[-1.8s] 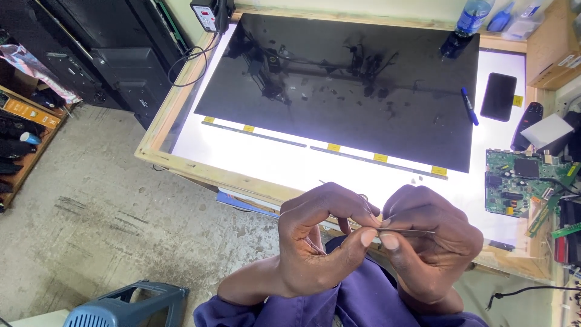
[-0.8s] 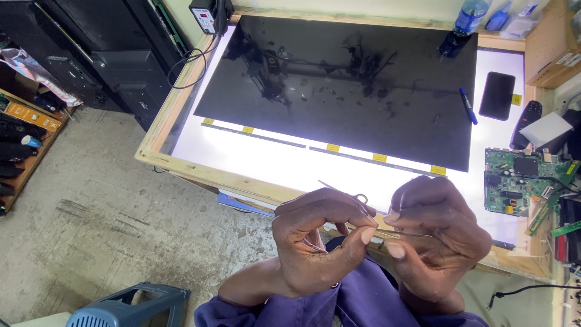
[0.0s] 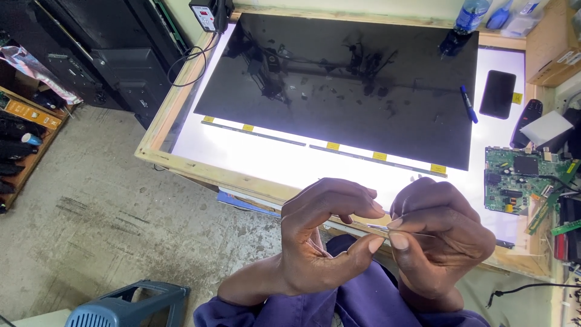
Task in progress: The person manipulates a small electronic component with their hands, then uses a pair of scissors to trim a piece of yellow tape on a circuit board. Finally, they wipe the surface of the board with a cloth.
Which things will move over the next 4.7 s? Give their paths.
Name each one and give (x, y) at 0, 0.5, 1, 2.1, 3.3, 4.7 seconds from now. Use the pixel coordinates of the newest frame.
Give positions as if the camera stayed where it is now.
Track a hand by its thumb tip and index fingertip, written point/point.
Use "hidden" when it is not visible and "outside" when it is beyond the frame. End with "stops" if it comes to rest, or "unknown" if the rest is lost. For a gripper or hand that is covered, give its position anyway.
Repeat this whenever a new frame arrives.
small yellow flexible chip film: (386, 230) (395, 235) (391, 227) (393, 223) (406, 221) (304, 230)
left hand: (378, 234)/(375, 214) (377, 232)/(372, 229) (353, 221)/(351, 218) (365, 219)/(364, 216) (363, 220)/(370, 213) (278, 252)/(284, 253)
right hand: (394, 231)/(394, 228) (390, 236)/(393, 229) (413, 229)/(408, 227) (436, 235)/(422, 214) (416, 227)/(423, 235) (308, 228)/(315, 235)

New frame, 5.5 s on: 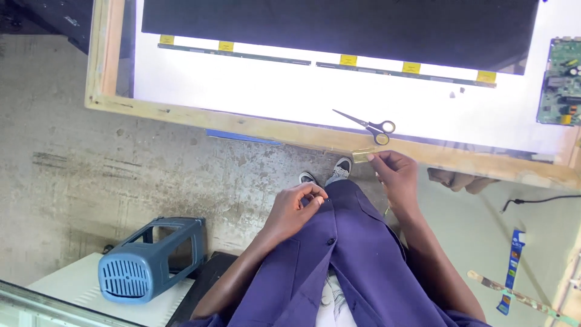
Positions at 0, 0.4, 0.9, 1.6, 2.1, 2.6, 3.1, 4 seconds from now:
small yellow flexible chip film: (363, 156) (311, 116) (307, 97) (304, 90) (304, 89) (303, 87) hidden hidden
black and yellow scissors: (368, 125) (368, 125) (369, 122) (364, 132) (340, 132) (336, 139) stops
left hand: (321, 199)/(326, 198) (313, 141)/(313, 140) (299, 98)/(301, 97) (303, 89)/(298, 88) (301, 88)/(296, 90) (293, 85)/(299, 90) (297, 90)/(296, 94) (296, 90)/(297, 95)
right hand: (368, 154)/(371, 160) (318, 115)/(319, 118) (346, 106)/(350, 104) (352, 112)/(346, 100) (324, 104)/(328, 104) (317, 113)/(316, 112) stops

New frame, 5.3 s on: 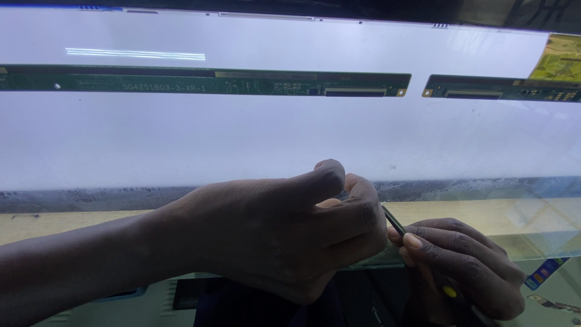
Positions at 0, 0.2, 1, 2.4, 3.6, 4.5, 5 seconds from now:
small yellow flexible chip film: hidden hidden hidden hidden (378, 224) (364, 235) (371, 232)
black and yellow scissors: (442, 282) (445, 283) (444, 285) (440, 286) (476, 299) (419, 318) (406, 322)
left hand: (350, 223)/(332, 206) (345, 219)/(324, 212) (351, 222)/(334, 206) (348, 223)/(333, 209) (356, 222)/(341, 212) (370, 264)/(341, 270) (374, 248)/(352, 256)
right hand: (407, 247)/(404, 238) (408, 247)/(404, 238) (407, 247)/(404, 242) (410, 250)/(406, 246) (447, 263)/(449, 235) (409, 274)/(399, 236) (407, 281)/(396, 251)

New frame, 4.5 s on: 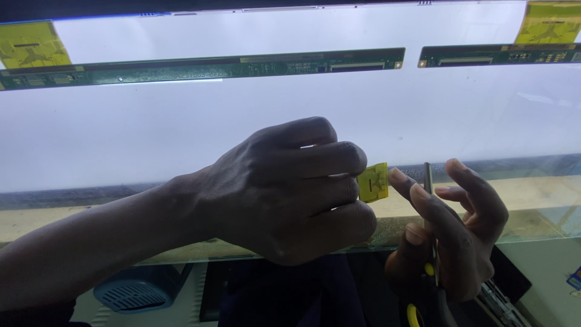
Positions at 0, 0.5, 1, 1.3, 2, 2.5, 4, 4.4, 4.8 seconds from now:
small yellow flexible chip film: (373, 183) (381, 185) (383, 178) (362, 175) hidden hidden hidden hidden hidden
black and yellow scissors: (433, 265) (423, 276) (439, 255) (488, 263) (473, 254) (471, 255) (471, 252) (468, 254) (473, 251)
left hand: (380, 205)/(355, 216) (385, 199)/(365, 208) (369, 192)/(344, 207) (370, 198)/(369, 184) (353, 175)/(379, 163) (356, 182)/(364, 161) (353, 177)/(362, 163) stops
right hand: (420, 226)/(410, 196) (421, 239)/(409, 215) (435, 220)/(421, 184) (485, 258)/(489, 202) (429, 215)/(429, 211) (415, 222)/(418, 210) (417, 215)/(418, 208) (420, 214)/(421, 211) (429, 212)/(427, 210)

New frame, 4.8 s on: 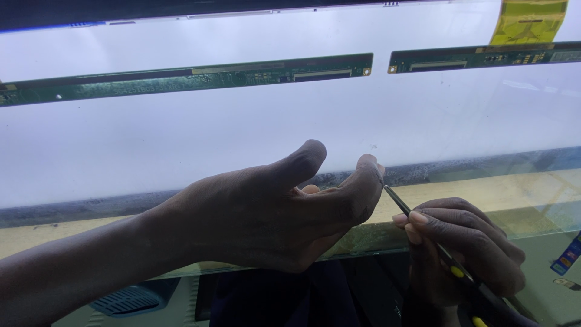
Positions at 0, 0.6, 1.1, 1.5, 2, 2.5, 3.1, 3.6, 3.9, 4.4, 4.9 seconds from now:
small yellow flexible chip film: hidden hidden (377, 189) (351, 207) (344, 207) (348, 207) outside outside outside outside outside
black and yellow scissors: (455, 267) (467, 265) (480, 268) (484, 266) (485, 265) (484, 265) outside outside (444, 294) outside outside
left hand: (326, 194)/(337, 173) (326, 190)/(347, 174) (363, 209)/(361, 193) (340, 197)/(416, 209) (348, 185)/(416, 201) (356, 182)/(416, 205) outside/(414, 254) unknown
right hand: (409, 225)/(408, 222) (416, 223)/(418, 222) (447, 217)/(443, 217) (454, 210)/(456, 211) (454, 210)/(458, 211) (456, 211)/(455, 213) (507, 274)/(506, 264) (471, 275)/(521, 315) (427, 275)/(472, 274) outside outside

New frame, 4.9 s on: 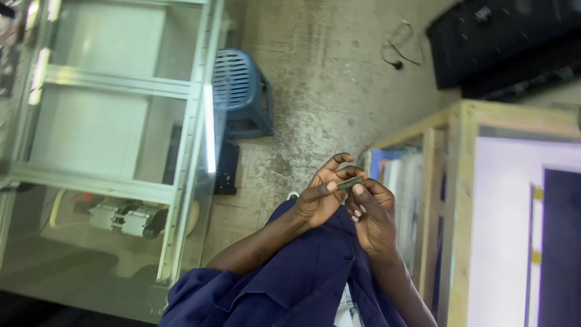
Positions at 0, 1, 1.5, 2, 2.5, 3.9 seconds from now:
small yellow flexible chip film: (350, 183) (163, 80) outside hidden hidden hidden
left hand: (333, 186)/(350, 159) (111, 156)/(106, 151) (106, 147)/(95, 151) (99, 148)/(85, 149) (106, 152)/(91, 154) (362, 236)/(361, 239)
right hand: (355, 189)/(349, 188) (166, 74)/(169, 77) outside outside (8, 112)/(6, 118) (357, 322)/(359, 314)

